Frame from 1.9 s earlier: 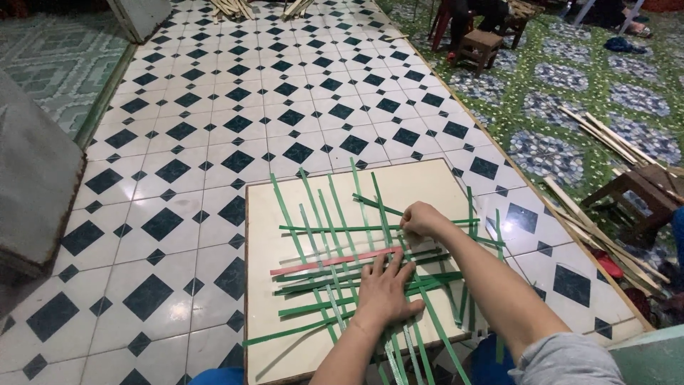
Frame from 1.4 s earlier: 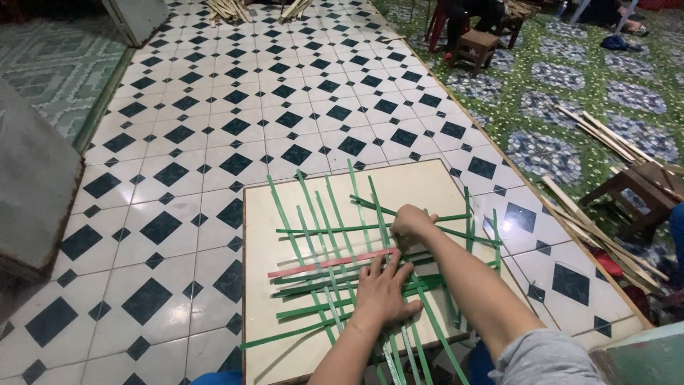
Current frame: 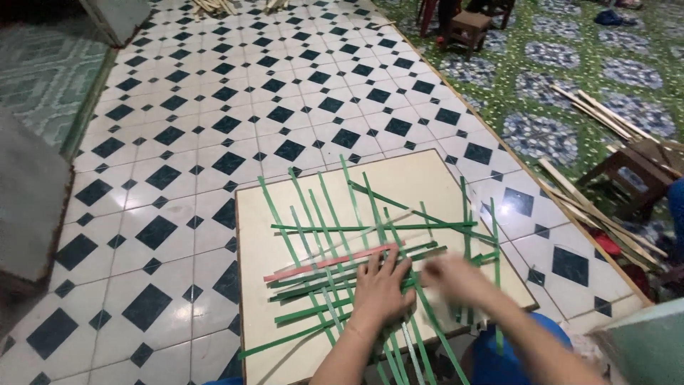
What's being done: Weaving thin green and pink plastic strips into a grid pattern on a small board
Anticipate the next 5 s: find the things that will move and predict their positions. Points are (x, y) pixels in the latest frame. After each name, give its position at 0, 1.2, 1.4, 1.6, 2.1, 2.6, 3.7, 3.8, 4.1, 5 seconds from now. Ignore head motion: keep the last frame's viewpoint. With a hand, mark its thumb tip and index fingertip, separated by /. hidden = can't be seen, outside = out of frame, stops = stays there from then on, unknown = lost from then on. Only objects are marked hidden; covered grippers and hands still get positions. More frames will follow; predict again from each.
left hand: (416, 290)/(411, 258) (408, 287)/(400, 261) stops
right hand: (426, 281)/(427, 289) (442, 349)/(433, 320) (440, 355)/(432, 324) (440, 361)/(432, 326) (385, 205)/(379, 208) (390, 211)/(385, 212) (391, 223)/(392, 229) (393, 223)/(393, 231) (404, 244)/(391, 235) (418, 213)/(407, 212)

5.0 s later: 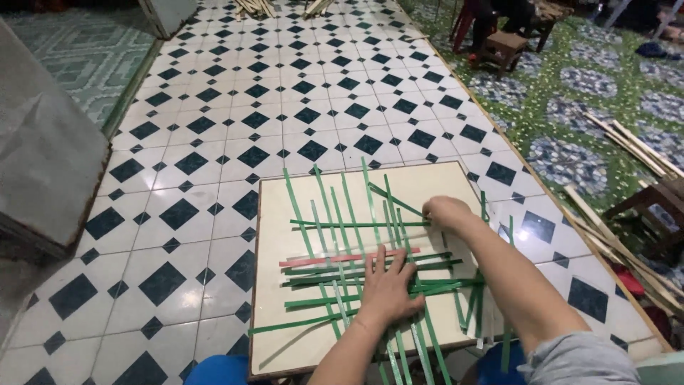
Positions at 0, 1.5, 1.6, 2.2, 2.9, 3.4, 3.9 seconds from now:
long green plastic strip: (311, 255) (311, 255) (311, 255) (311, 255) (302, 256) (268, 284) (228, 278)
green plastic strip: (387, 225) (383, 226) (382, 227) (376, 238) (385, 244) stops
left hand: (426, 298)/(416, 265) (424, 298)/(417, 263) (415, 303)/(411, 268) (411, 305)/(400, 266) (304, 236)/(303, 227) (251, 278)/(247, 262) (214, 313)/(213, 302)
right hand: (437, 222)/(426, 219) (372, 234)/(363, 230) (372, 236)/(362, 230) (371, 248)/(360, 245) (376, 314)/(379, 281) (376, 311)/(379, 280) (377, 308)/(379, 278)

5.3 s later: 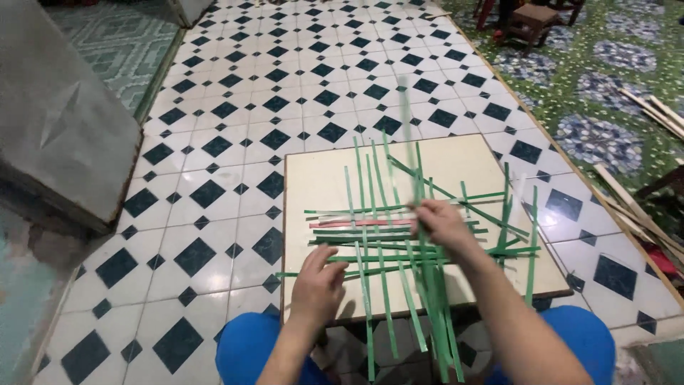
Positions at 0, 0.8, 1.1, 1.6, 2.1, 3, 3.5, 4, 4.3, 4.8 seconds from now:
long green plastic strip: (420, 227) (473, 250) (474, 256) (542, 281) (613, 293) (495, 304) (488, 315) (503, 291) (513, 303) (519, 302)
left hand: (342, 273)/(346, 264) (399, 264)/(381, 235) (431, 287)/(419, 241) (444, 280)/(442, 240) (452, 286)/(451, 251) (452, 279)/(446, 248) (453, 279)/(446, 246) (457, 279)/(447, 251) (457, 279)/(451, 250) (456, 280)/(447, 242)
right hand: (414, 209)/(404, 207) (458, 229)/(453, 223) (458, 230)/(455, 223) (538, 293)/(519, 286) (595, 291)/(588, 260) (499, 325)/(489, 293) (477, 332)/(479, 309) (476, 273)/(464, 248) (504, 316)/(495, 285) (524, 307)/(495, 282)

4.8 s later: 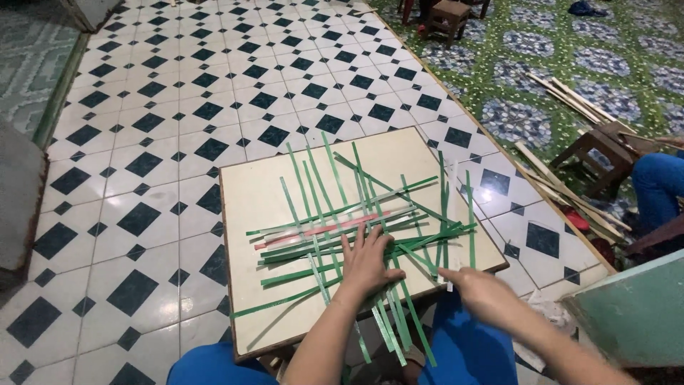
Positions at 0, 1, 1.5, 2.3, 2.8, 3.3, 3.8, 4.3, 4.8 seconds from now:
long green plastic strip: (460, 291) (438, 305) (432, 287) (471, 299) (464, 299) (528, 286) (531, 251) (444, 297) (444, 294)
left hand: (405, 274)/(393, 238) (407, 274)/(405, 254) (407, 275)/(405, 247) (407, 274)/(400, 236) (408, 271)/(403, 243) (404, 274)/(389, 238) (405, 274)/(391, 240) (405, 274)/(391, 233) (409, 274)/(402, 246)
right hand: (467, 290)/(440, 270) (423, 287)/(415, 278) (419, 289)/(424, 277) (452, 289)/(440, 269) (432, 284)/(416, 264) (445, 254)/(432, 261) (425, 238)/(431, 252) (419, 270)/(415, 256) (414, 255)/(413, 253)

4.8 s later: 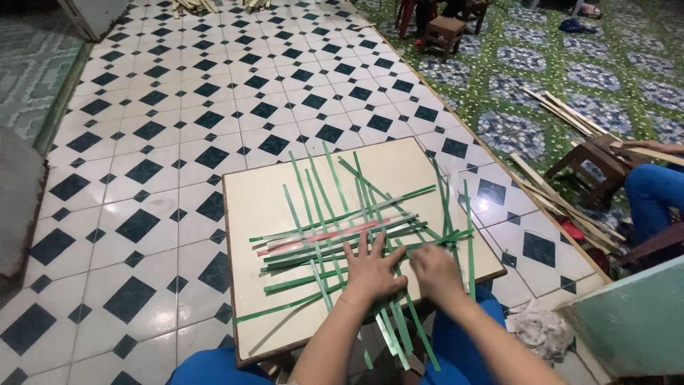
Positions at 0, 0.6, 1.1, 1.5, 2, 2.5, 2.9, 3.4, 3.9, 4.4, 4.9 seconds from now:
long green plastic strip: (445, 299) (476, 295) (462, 293) (456, 305) (438, 312) (435, 310) (455, 290) (448, 293) (431, 302) (429, 304) (433, 308)
short green plastic strip: (470, 248) (470, 248) (470, 248) (486, 242) hidden hidden hidden hidden hidden hidden hidden
left hand: (411, 278)/(403, 252) (409, 277)/(401, 256) (407, 277)/(406, 254) (409, 277)/(401, 241) (408, 277)/(398, 240) (408, 276)/(398, 240) (408, 279)/(400, 246) (408, 276)/(400, 242) (406, 280)/(400, 248) (413, 276)/(392, 235) (413, 276)/(392, 238)
right hand: (415, 261)/(414, 259) (395, 242)/(401, 246) (448, 285)/(447, 279) (446, 306)/(443, 283) (431, 308)/(426, 286) (436, 310)/(430, 324) (407, 245)/(407, 245) (439, 294)/(431, 278) (425, 305)/(423, 281) (421, 307)/(419, 280) (431, 322)/(428, 288)

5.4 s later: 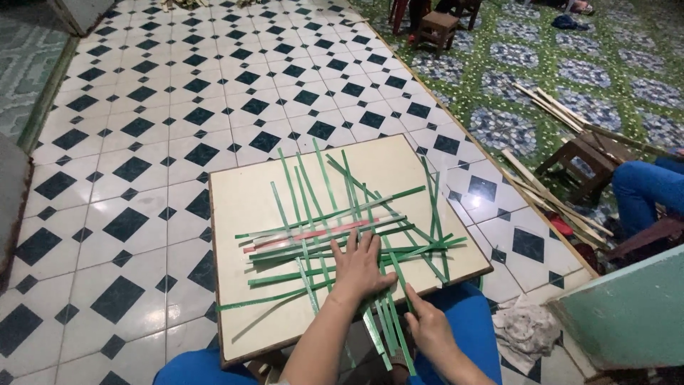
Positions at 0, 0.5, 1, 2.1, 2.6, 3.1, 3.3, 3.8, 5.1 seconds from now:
long green plastic strip: (410, 305) (412, 304) (421, 293) hidden (417, 273) (410, 279) (412, 282) stops
left hand: (397, 273)/(378, 235) (398, 273)/(390, 243) (395, 275)/(387, 249) (391, 274)/(376, 238) (397, 273)/(378, 235) (398, 274)/(386, 243) (394, 275)/(388, 248) (391, 275)/(380, 244) (389, 273)/(391, 250)
right hand: (408, 316)/(408, 283) (409, 317)/(408, 285) (381, 241)/(386, 241) (384, 238)/(383, 240) (372, 216)/(367, 214) (380, 216)/(377, 207) (387, 242)/(385, 239) (392, 232)/(391, 229) (403, 218)/(400, 211)

